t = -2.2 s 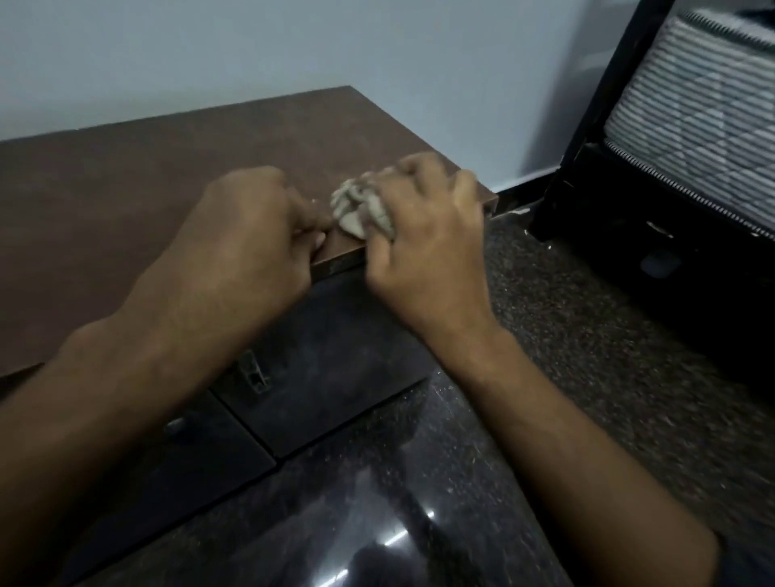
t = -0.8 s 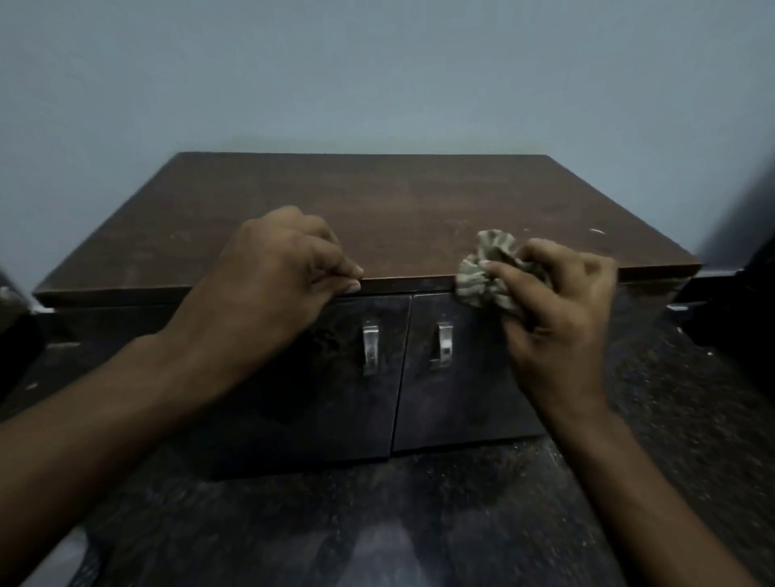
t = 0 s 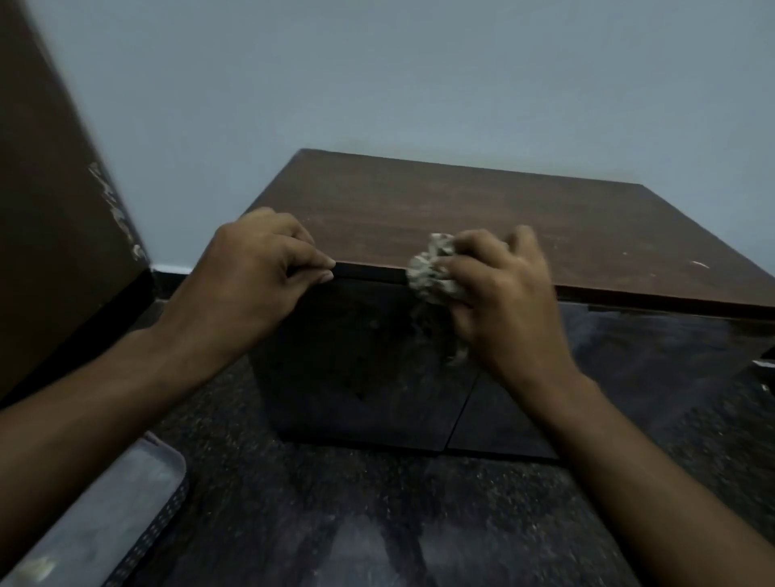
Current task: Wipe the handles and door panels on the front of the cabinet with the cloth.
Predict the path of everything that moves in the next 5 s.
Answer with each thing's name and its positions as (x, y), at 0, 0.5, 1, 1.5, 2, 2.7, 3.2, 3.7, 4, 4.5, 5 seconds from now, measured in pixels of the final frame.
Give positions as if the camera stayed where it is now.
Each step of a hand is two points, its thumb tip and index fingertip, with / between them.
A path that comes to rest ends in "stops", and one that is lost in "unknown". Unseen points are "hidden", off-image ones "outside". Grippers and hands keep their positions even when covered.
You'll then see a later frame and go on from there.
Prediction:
striped cleaning cloth: (432, 270) (300, 257) (244, 252) (253, 251) (229, 249) (386, 263) (502, 280) (539, 291) (507, 305) (450, 317) (452, 311)
left hand: (325, 276)/(328, 261) (255, 257)/(257, 244) (207, 254)/(211, 246) (199, 252)/(211, 247) (198, 242)/(205, 229) (312, 263)/(322, 253) (455, 267)/(447, 263) (449, 262)/(431, 276) (441, 277)/(425, 281) (416, 300)/(412, 298) (408, 305)/(409, 300)
right hand: (455, 289)/(445, 274) (332, 273)/(328, 269) (273, 265)/(272, 259) (283, 265)/(283, 256) (249, 259)/(255, 252) (396, 274)/(407, 275) (506, 290)/(515, 276) (548, 303)/(561, 280) (496, 315)/(524, 293) (463, 317)/(468, 312) (473, 305)/(477, 307)

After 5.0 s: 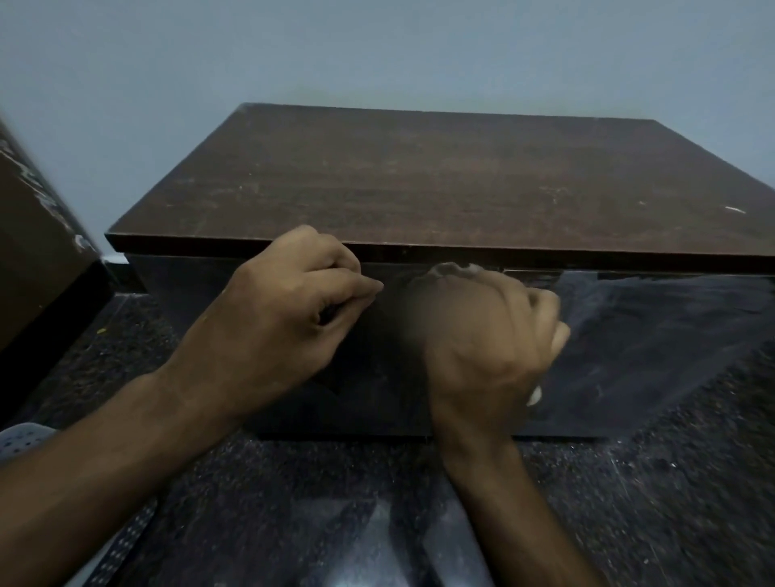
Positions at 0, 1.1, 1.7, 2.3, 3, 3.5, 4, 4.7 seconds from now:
striped cleaning cloth: (424, 290) (416, 375) (411, 369) (413, 372) (416, 385) (416, 397) (430, 396) (410, 388)
left hand: (365, 289)/(367, 282) (360, 291)/(357, 293) (353, 281)/(352, 290) (376, 293)/(375, 288) (375, 291)/(375, 288) (378, 292)/(377, 290) (364, 296)/(371, 297) (362, 311)/(373, 278)
right hand: (449, 282)/(455, 284) (447, 323)/(462, 307) (422, 311)/(425, 298) (433, 304)/(429, 292) (442, 301)/(435, 289) (440, 331)/(441, 306) (461, 305)/(461, 292) (457, 291)/(451, 278)

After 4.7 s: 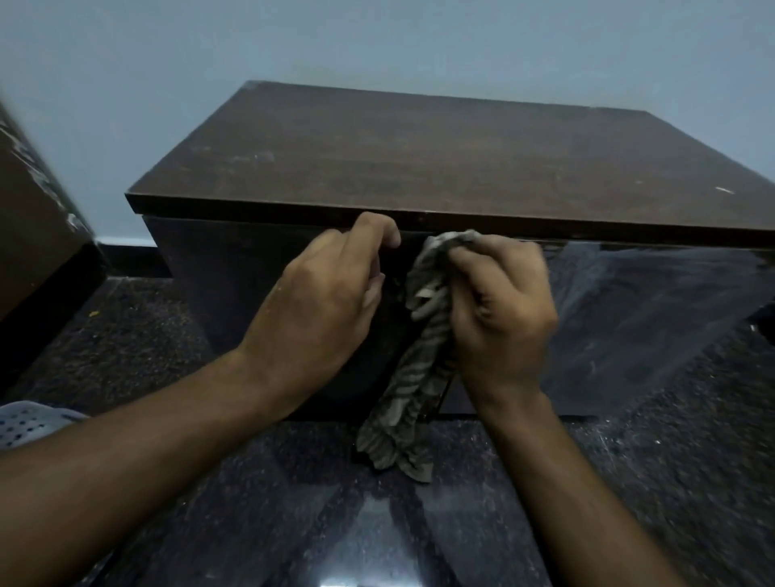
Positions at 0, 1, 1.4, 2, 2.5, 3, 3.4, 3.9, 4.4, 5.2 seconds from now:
striped cleaning cloth: (423, 353) (432, 380) (440, 384) (439, 379) (411, 393) (399, 396) (404, 395) (453, 383) (437, 382) (428, 401)
left hand: (377, 279)/(391, 245) (391, 275)/(394, 259) (390, 276)/(393, 261) (390, 272)/(393, 262) (391, 275)/(392, 262) (372, 280)/(382, 268) (374, 281)/(381, 273) (398, 295)/(400, 272) (397, 293)/(398, 269) (400, 303)/(406, 269)
right hand: (469, 261)/(463, 248) (472, 333)/(459, 313) (468, 317)/(479, 284) (472, 306)/(477, 297) (437, 294)/(436, 297) (422, 276)/(415, 265) (429, 291)/(424, 288) (520, 298)/(520, 301) (483, 294)/(482, 292) (455, 323)/(453, 297)

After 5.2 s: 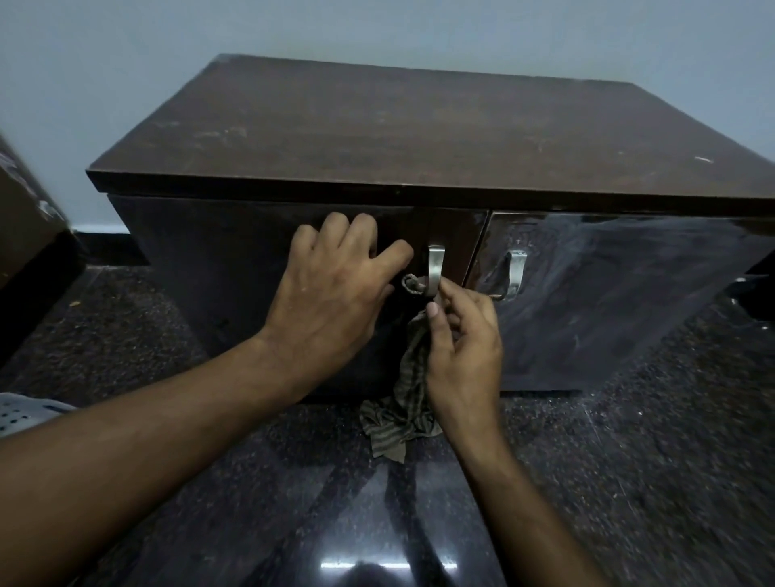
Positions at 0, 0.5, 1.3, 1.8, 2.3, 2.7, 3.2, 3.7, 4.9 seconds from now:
striped cleaning cloth: (412, 378) (421, 374) (425, 368) (406, 376) (415, 353) (414, 357) (409, 373) stops
left hand: (382, 282)/(387, 246) (380, 283)/(390, 246) (378, 282)/(390, 243) (379, 278)/(391, 244) (394, 257)/(396, 245) (388, 265)/(402, 246) (381, 267)/(406, 248) stops
right hand: (437, 300)/(435, 274) (437, 301)/(438, 283) (437, 291)/(447, 276) (431, 279)/(433, 271) (437, 276)/(452, 265) (437, 276)/(444, 273) (429, 312)/(435, 314) (430, 311)/(433, 311) (422, 310)/(424, 310)

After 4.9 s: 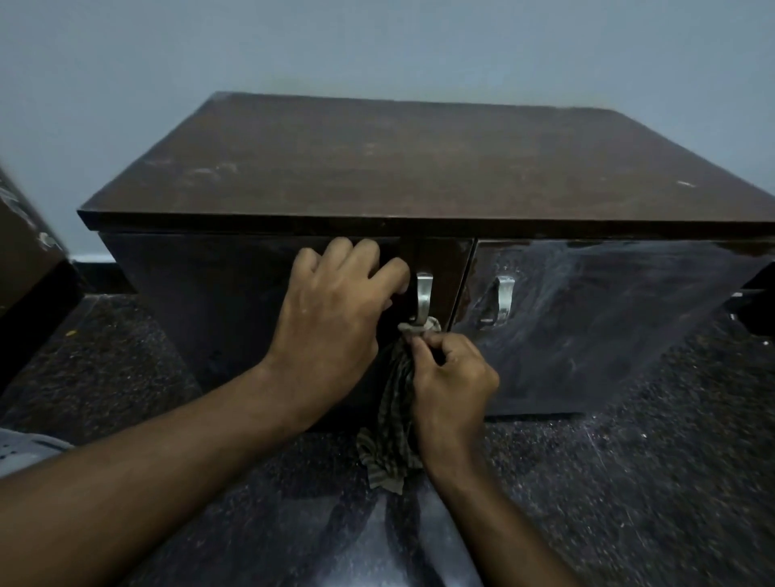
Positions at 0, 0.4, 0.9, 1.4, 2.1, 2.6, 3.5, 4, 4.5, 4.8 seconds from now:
striped cleaning cloth: (396, 404) (399, 400) (400, 397) (402, 397) (394, 424) (408, 384) (423, 387) (415, 411) (395, 404) (391, 395)
left hand: (373, 297)/(392, 279) (372, 297)/(392, 278) (369, 300)/(390, 278) (375, 295)/(386, 281) (375, 292)/(371, 295) (377, 298)/(375, 298) (377, 299)/(375, 296) (377, 300)/(375, 299) (371, 300)/(374, 298) (372, 297)/(370, 295)
right hand: (413, 337)/(416, 337) (419, 335)/(420, 334) (415, 329)/(421, 328) (423, 313)/(424, 314) (413, 318)/(412, 308) (446, 300)/(444, 279) (436, 306)/(431, 293) (437, 319)/(417, 321) (410, 330)/(413, 326) (410, 309)/(425, 308)

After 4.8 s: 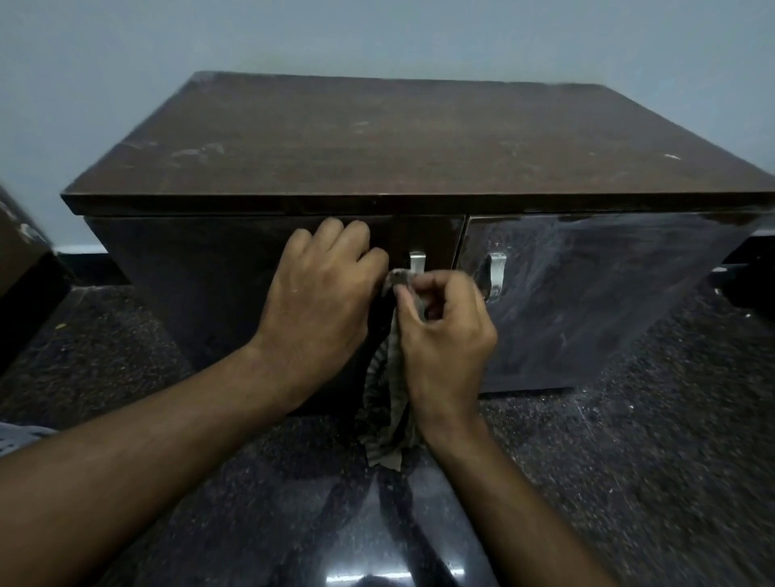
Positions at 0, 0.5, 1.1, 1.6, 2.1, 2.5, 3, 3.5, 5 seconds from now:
striped cleaning cloth: (387, 373) (397, 384) (410, 392) (405, 387) (416, 360) (418, 356) (463, 347) (452, 352) (475, 368)
left hand: (366, 277)/(364, 276) (367, 277)/(368, 276) (366, 279)/(367, 279) (365, 280)/(368, 281) (358, 285)/(370, 274) (359, 289)/(371, 276) (420, 260)/(432, 250) (457, 256)/(451, 259) (451, 258)/(447, 264)
right hand: (404, 288)/(419, 287) (406, 314)/(417, 331) (428, 322)/(435, 336) (436, 315)/(434, 311) (457, 231)/(453, 232) (461, 241)/(457, 237) (532, 231)/(546, 215) (493, 254)/(493, 240) (537, 286)/(537, 286)

